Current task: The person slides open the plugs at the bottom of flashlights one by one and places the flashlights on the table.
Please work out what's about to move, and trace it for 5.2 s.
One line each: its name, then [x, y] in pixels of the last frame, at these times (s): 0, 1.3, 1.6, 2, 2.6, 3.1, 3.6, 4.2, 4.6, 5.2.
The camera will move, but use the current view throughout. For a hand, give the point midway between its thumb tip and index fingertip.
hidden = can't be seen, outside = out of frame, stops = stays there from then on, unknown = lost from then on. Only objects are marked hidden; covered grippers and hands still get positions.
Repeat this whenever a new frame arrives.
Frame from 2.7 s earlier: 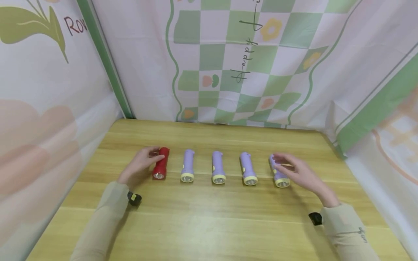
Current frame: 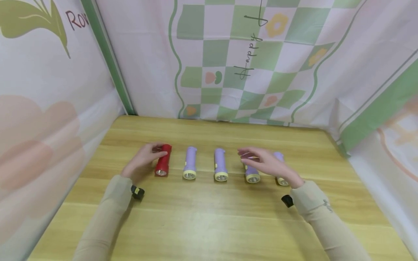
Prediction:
right hand: [249, 157] [232, 156] [229, 157] [223, 157] [216, 156] [212, 156] [206, 156] [197, 156] [191, 158] [182, 159]

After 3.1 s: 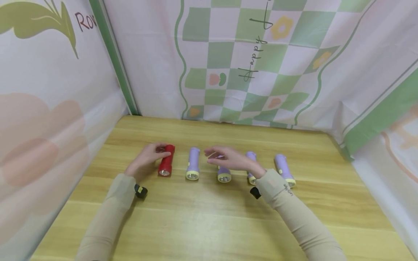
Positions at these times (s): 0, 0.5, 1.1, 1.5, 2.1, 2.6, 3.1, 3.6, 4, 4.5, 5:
right hand: [216, 157] [210, 157] [200, 157] [195, 159] [186, 159] [181, 161] [178, 164] [177, 163] [177, 167] [175, 172] [175, 173]

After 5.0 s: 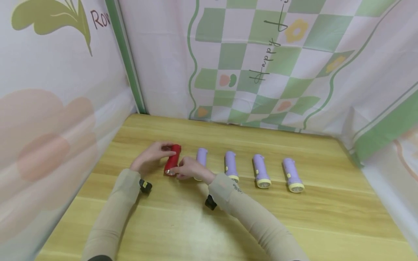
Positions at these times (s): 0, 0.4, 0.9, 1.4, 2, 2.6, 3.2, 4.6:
red flashlight: [172, 160] [173, 160] [173, 160] [172, 160] [172, 156] [174, 150] [178, 144] [189, 145]
left hand: [183, 149] [183, 149] [184, 150] [184, 149] [182, 145] [182, 138] [184, 132] [191, 135]
right hand: [183, 174] [182, 172] [181, 172] [180, 172] [180, 168] [184, 161] [189, 155] [202, 155]

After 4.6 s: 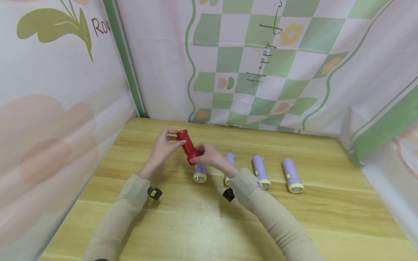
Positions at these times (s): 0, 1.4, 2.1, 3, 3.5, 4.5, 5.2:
red flashlight: [188, 147] [198, 148] [200, 147] [201, 147] stops
left hand: [190, 137] [197, 138] [198, 138] [199, 138] [200, 138] [202, 136] [202, 135]
right hand: [201, 156] [212, 155] [215, 154] stops

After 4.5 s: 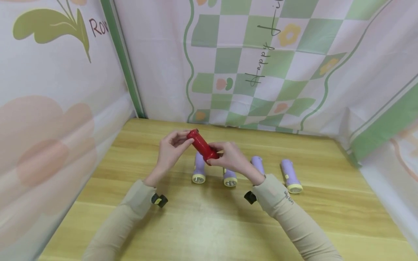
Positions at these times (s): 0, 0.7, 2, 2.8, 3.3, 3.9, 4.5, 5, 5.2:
red flashlight: [202, 146] [202, 145] [200, 146] [201, 147] [201, 148] [200, 148] [198, 149] [195, 151] [194, 151]
right hand: [215, 154] [214, 154] [213, 154] [213, 155] [213, 156] [212, 156] [210, 157] [206, 160] [205, 160]

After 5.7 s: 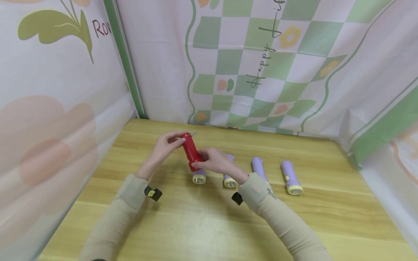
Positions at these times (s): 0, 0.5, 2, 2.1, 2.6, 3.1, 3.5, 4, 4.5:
red flashlight: [191, 152] [188, 152] [178, 157] [178, 157] [176, 159] stops
left hand: [195, 136] [193, 136] [185, 142] [185, 142] [184, 143] [185, 144] stops
right hand: [201, 161] [199, 163] [187, 167] [186, 167] [184, 167] [184, 168] stops

